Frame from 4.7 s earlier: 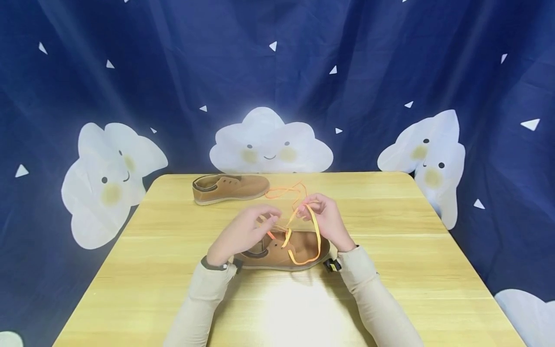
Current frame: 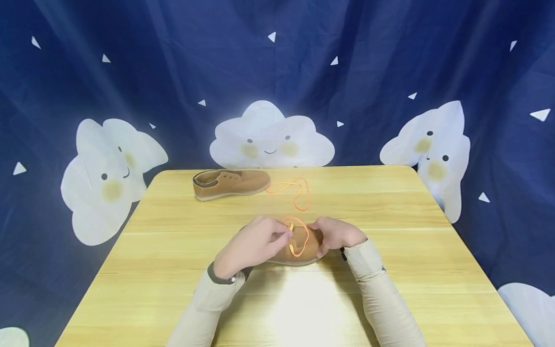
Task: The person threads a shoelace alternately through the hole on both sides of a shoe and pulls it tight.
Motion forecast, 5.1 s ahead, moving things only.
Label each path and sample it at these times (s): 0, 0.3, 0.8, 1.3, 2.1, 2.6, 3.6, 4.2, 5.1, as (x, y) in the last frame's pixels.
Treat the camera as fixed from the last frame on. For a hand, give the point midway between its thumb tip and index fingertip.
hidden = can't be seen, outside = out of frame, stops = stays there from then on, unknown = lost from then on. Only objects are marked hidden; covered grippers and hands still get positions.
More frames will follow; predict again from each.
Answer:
left hand: (283, 242) (287, 253) (292, 275) (272, 282) (273, 300) (274, 303) (274, 239) (273, 243) (273, 244)
right hand: (310, 249) (311, 247) (312, 248) (312, 242) (285, 229) (279, 274) (288, 215) (288, 218) (278, 234)

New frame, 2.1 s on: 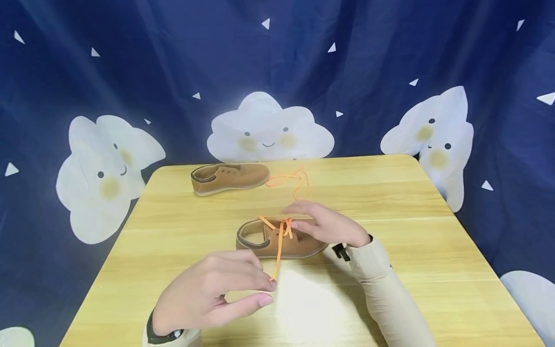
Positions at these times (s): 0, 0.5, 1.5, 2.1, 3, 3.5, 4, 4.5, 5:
left hand: (270, 299) (271, 302) (273, 234) stops
right hand: (284, 224) (277, 271) (287, 210) (287, 213) (277, 229) (278, 227) (278, 226) (281, 227) (277, 231)

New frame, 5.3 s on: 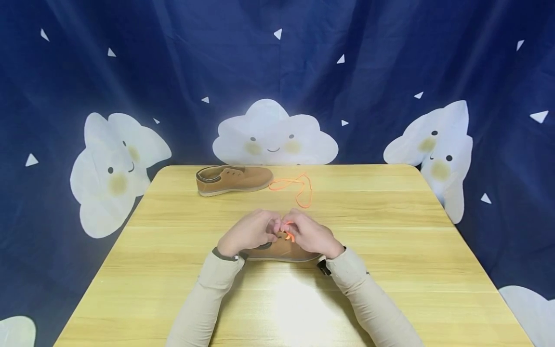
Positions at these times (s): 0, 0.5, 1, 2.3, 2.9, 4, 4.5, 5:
brown leather shoe: (285, 247) (286, 246) (285, 246) (288, 244) (289, 242) (292, 236) stops
left hand: (275, 238) (275, 239) (273, 237) (272, 240) (269, 265) (239, 277) (288, 252) (288, 251)
right hand: (280, 233) (281, 233) (280, 234) (286, 221) (312, 245) (317, 240) (292, 224) (291, 225)

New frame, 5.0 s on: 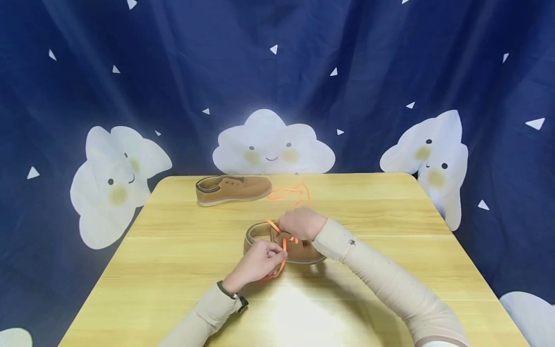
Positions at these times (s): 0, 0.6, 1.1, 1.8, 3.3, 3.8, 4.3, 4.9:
left hand: (285, 259) (278, 256) (271, 264) unknown
right hand: (288, 233) (291, 231) (299, 229) (310, 244) (302, 235) (275, 218) (282, 216) (285, 234)

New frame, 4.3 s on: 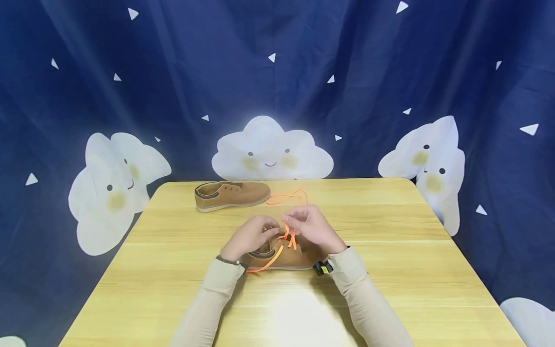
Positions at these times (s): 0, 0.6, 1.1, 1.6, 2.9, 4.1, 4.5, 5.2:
left hand: (279, 232) (278, 231) (278, 229) (277, 225) (262, 198) (271, 222) (274, 217) (274, 224)
right hand: (281, 220) (284, 239) (282, 239) (284, 239) (303, 248) stops

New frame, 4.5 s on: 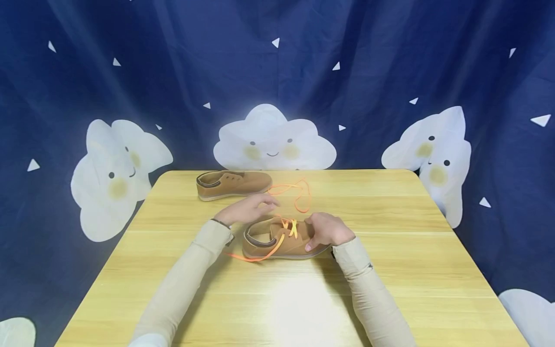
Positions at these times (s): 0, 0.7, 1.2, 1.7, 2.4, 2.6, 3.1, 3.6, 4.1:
brown leather shoe: (287, 240) (288, 240) (287, 241) (287, 241) (288, 241) (289, 241) (289, 241) (289, 241) (316, 224)
orange shoelace: (286, 229) (286, 229) (286, 228) (285, 228) (286, 231) (286, 231) (286, 230) (286, 230) (314, 213)
left hand: (276, 208) (275, 215) (274, 208) (266, 214) (243, 227) (243, 235) (252, 249) (255, 248) (281, 231)
right hand: (304, 237) (304, 237) (303, 237) (303, 237) (320, 235) (328, 236) (325, 235) (321, 237) (349, 221)

